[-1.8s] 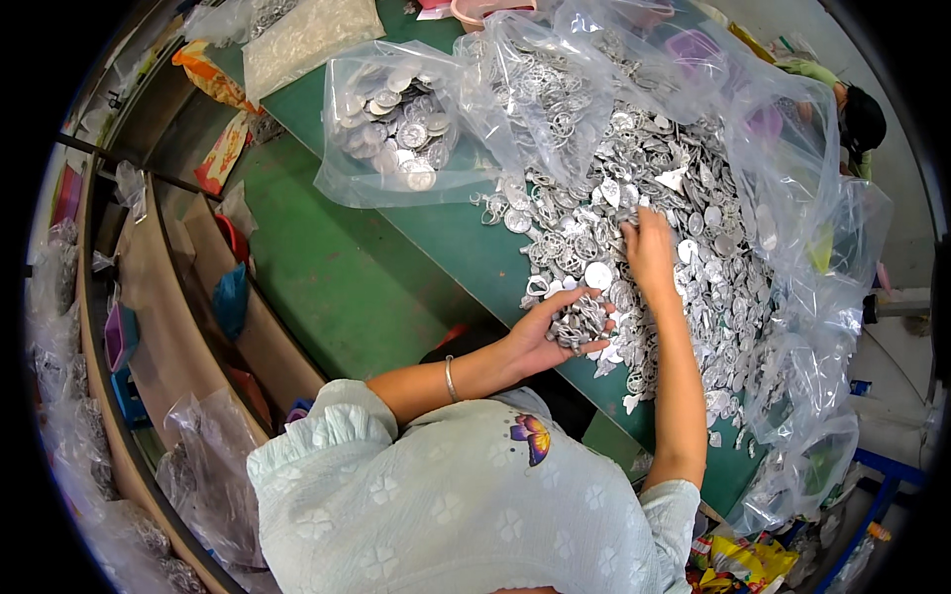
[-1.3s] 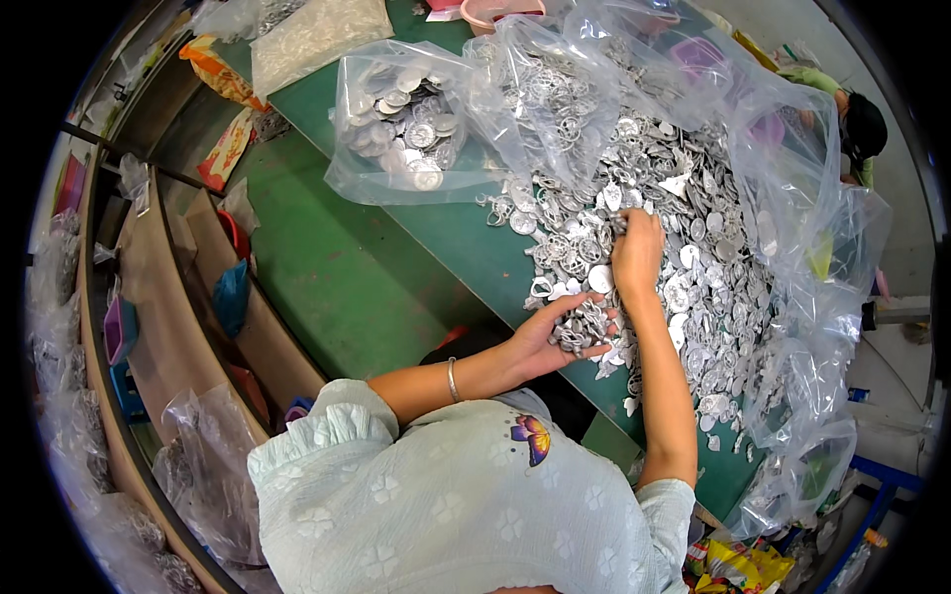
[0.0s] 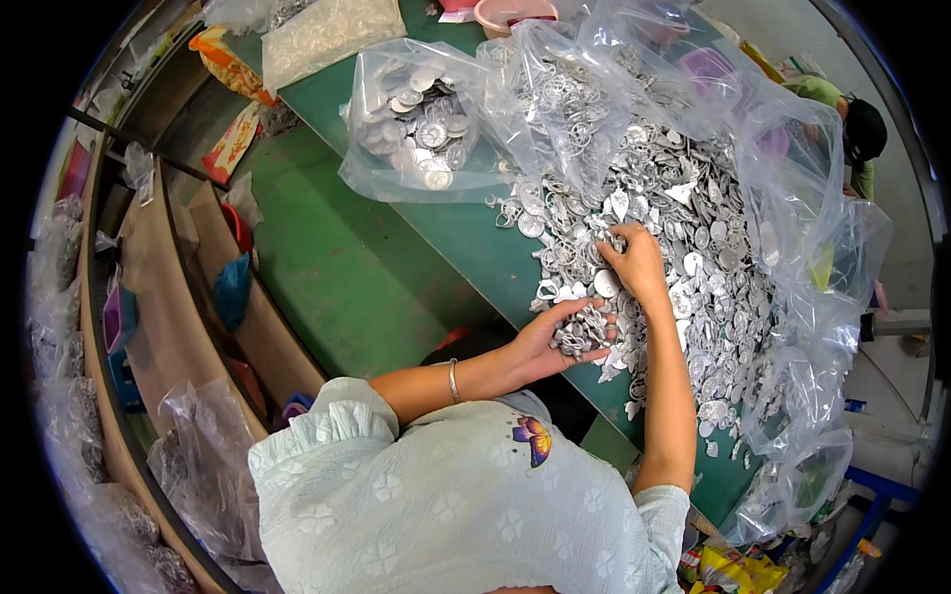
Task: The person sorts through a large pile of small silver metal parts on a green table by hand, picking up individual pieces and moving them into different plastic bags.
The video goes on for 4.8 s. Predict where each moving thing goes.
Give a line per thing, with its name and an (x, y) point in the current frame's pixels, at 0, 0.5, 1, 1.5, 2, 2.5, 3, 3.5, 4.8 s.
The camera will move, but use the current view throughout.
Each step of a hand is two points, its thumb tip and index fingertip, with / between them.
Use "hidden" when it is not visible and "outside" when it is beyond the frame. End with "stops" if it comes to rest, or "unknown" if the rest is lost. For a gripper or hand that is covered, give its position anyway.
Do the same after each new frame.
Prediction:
handful of small silver metal parts: (582, 331) (583, 334) (583, 333) (579, 332) (578, 332) (580, 333) (582, 335) (586, 333) (641, 308)
small bunch of silver metal charms: (615, 242) (622, 237) (610, 233) (609, 230) (611, 234) (677, 240) (655, 278) (646, 276) (671, 295)
left hand: (582, 301)/(599, 303) (582, 304)/(600, 306) (581, 302)/(599, 304) (578, 300)/(596, 302) (578, 301)/(596, 301) (580, 304)/(597, 305) (584, 306)/(600, 306) (587, 306)/(603, 307) (637, 273)/(654, 277)
right hand: (602, 243)/(616, 234) (603, 234)/(620, 228) (600, 234)/(609, 224) (597, 234)/(606, 216) (601, 240)/(607, 222) (693, 228)/(678, 214) (649, 280)/(651, 264) (653, 284)/(653, 266) (667, 288)/(680, 278)

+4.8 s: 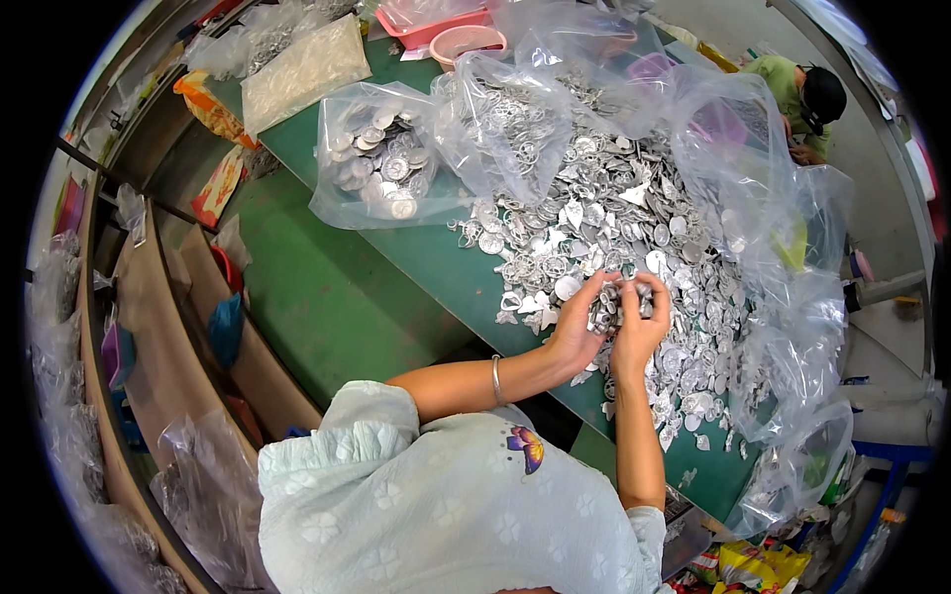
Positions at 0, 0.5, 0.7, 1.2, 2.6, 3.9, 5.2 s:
handful of small silver metal parts: (605, 309) (607, 282) (606, 262) (583, 61) hidden hidden hidden
bunch of silver openwork pendants: hidden hidden hidden hidden hidden (540, 268) (560, 340)
left hand: (596, 275)/(615, 278) (609, 246)/(634, 252) (588, 232)/(614, 234) (583, 25)/(601, 23) (524, 259)/(528, 245) (544, 238)/(561, 258) (571, 315)/(582, 330)
right hand: (627, 285)/(639, 275) (595, 283)/(625, 252) (627, 292)/(653, 265) (611, 306)/(617, 284) (638, 299)/(650, 283) (648, 318)/(654, 313) (665, 285)/(665, 279)

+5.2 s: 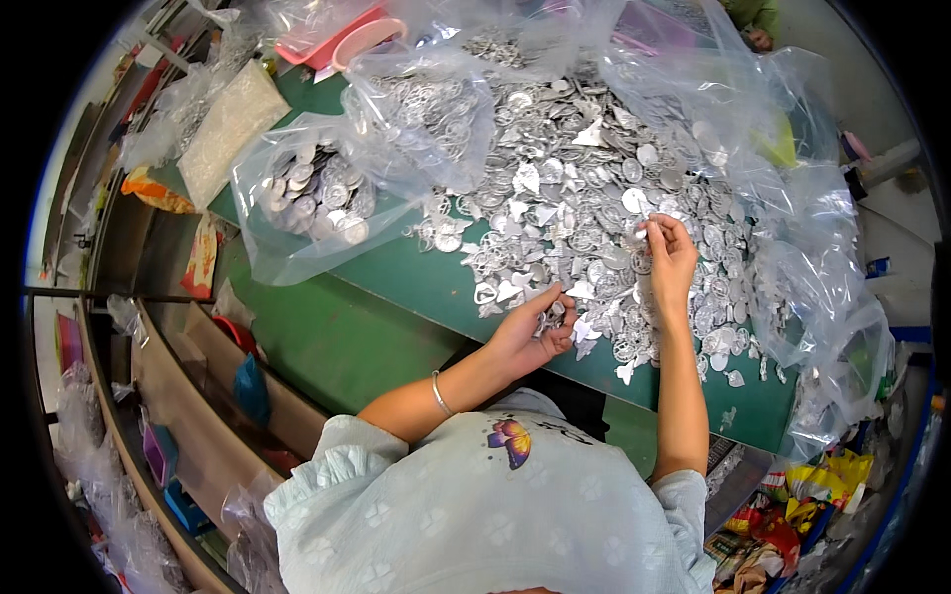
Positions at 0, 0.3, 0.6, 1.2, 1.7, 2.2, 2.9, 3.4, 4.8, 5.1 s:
bunch of silver openwork pendants: (551, 316) (559, 329) (552, 323) (553, 324) (561, 333) (569, 337) (560, 333) (562, 337) (565, 365) (564, 352)
large clear plastic bag with metal parts: (676, 67) (676, 67) (676, 67) (676, 67) (676, 67) (647, 59) (661, 68) (675, 81) (689, 88) (689, 88)
small silver metal piece: (642, 230) (638, 291) (654, 294) (680, 327) hidden hidden hidden hidden hidden hidden
left hand: (556, 287)/(572, 300) (571, 302)/(590, 293) (561, 285)/(566, 304) (563, 289)/(556, 317) (577, 306)/(589, 308) (587, 308)/(597, 310) (575, 305)/(591, 305) (577, 307)/(595, 307) (586, 342)/(602, 345) (574, 328)/(586, 319)
right hand: (650, 225)/(649, 217) (640, 278)/(631, 273) (655, 268)/(642, 263) (682, 312)/(672, 314) (718, 134)/(732, 100) (644, 135)/(637, 125) (643, 118)/(624, 92) (664, 37)/(662, 31) (620, 288)/(629, 267) (646, 281)/(654, 264)

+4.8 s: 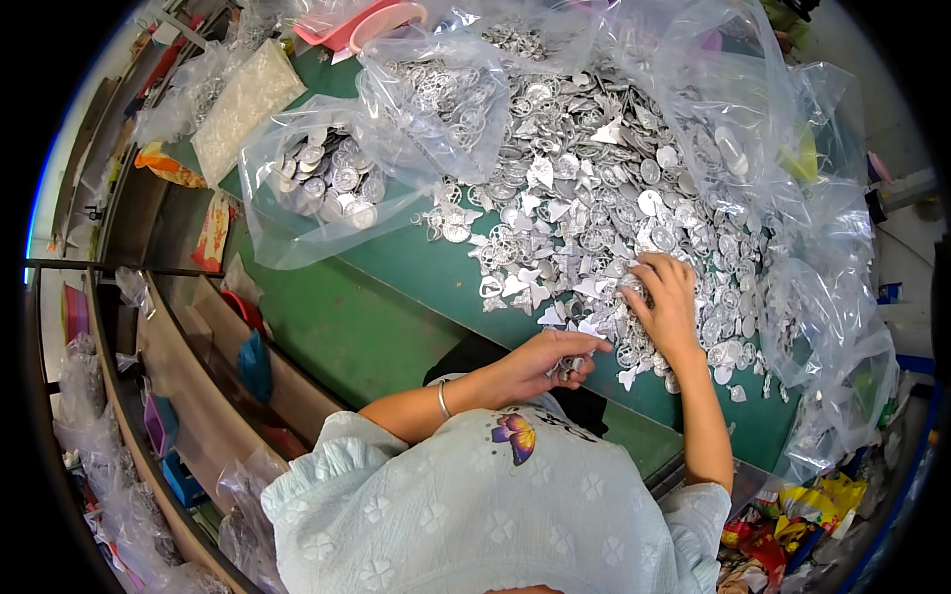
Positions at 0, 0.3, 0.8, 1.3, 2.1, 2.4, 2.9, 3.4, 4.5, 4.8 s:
bunch of silver openwork pendants: (566, 365) (567, 352) (556, 350) (535, 332) (551, 350) (556, 356) (554, 357) stops
small silver metal piece: hidden hidden hidden (666, 246) (697, 306) (800, 352) hidden hidden hidden hidden
small silver metal piece: hidden hidden hidden hidden hidden hidden hidden (692, 301) (645, 274) (797, 358)
left hand: (589, 344)/(606, 348) (578, 329)/(592, 319) (565, 323)/(573, 308) (539, 304)/(549, 290) (568, 324)/(575, 306) (574, 336)/(584, 312) (571, 337)/(582, 320) (572, 341)/(582, 323) (574, 330)/(591, 345) (570, 330)/(574, 354)
right hand: (628, 291)/(639, 271) (656, 287)/(666, 270) (633, 271)/(634, 258) (668, 256)/(670, 239) (687, 289)/(692, 285) (799, 348)/(808, 343) (590, 298)/(600, 280) (681, 298)/(692, 288) (640, 283)/(638, 272) (788, 349)/(805, 347)

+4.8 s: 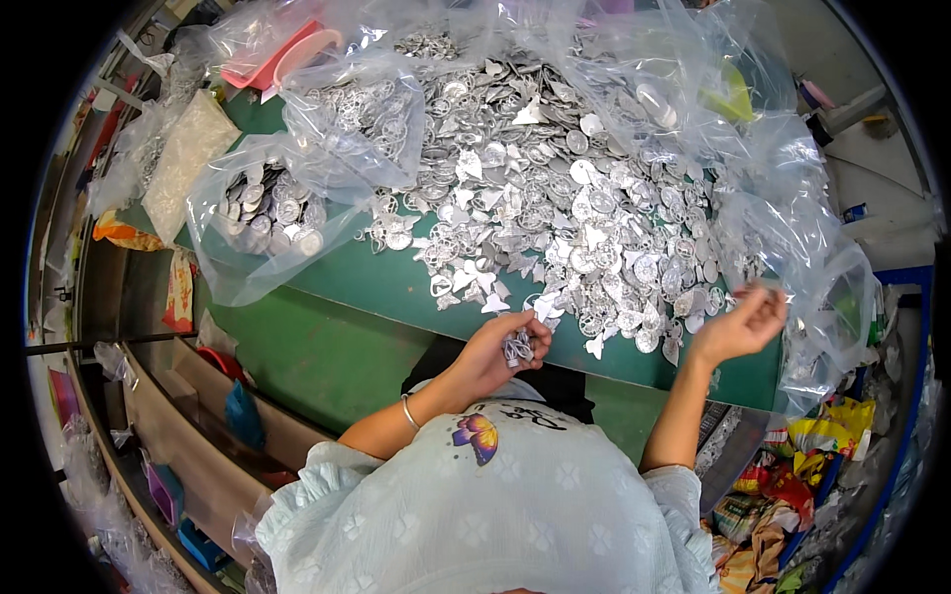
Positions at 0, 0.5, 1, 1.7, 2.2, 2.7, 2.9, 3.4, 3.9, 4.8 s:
bunch of silver openwork pendants: (517, 347) (518, 351) (520, 356) (542, 362) (560, 364) (575, 354) (572, 353) (570, 356) (570, 358) (574, 369)
small silver metal piece: hidden hidden hidden (693, 302) (678, 303) (743, 361) (805, 397) hidden hidden hidden
left hand: (528, 312)/(536, 334) (535, 316)/(545, 335) (543, 327)/(562, 336) (562, 337)/(580, 342) (579, 337)/(596, 338) (591, 336)/(606, 342) (589, 335)/(605, 342) (586, 338)/(601, 343) (588, 341)/(601, 347) (598, 349)/(611, 356)
right hand: (756, 287)/(775, 281) (684, 282)/(694, 268) (564, 297)/(608, 263) (688, 304)/(715, 294) (665, 312)/(679, 301) (752, 358)/(754, 347) (801, 395)/(817, 395) (811, 388)/(828, 380) (812, 373)/(823, 368) (698, 292)/(711, 279)

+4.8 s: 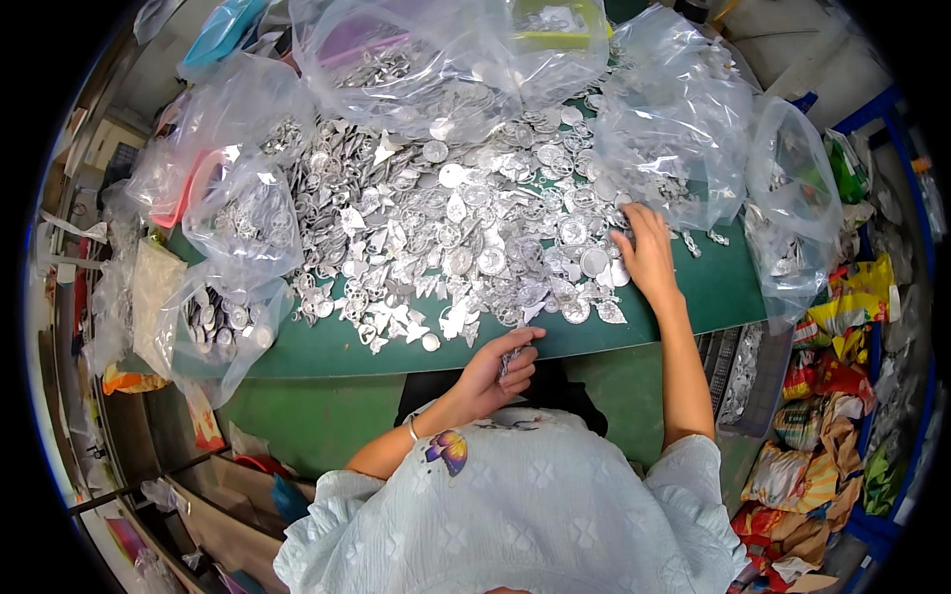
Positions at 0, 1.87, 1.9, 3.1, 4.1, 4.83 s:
few small silver metal charms: hidden (568, 192) (572, 191) (579, 211) (583, 231) (592, 235)
left hand: (525, 333)/(542, 335) (513, 320)/(541, 313) stops
right hand: (619, 231)/(626, 211) (564, 199)/(567, 184) (565, 198)/(570, 185) (582, 222)/(574, 207) (572, 241)/(582, 229) (591, 241)/(585, 228)

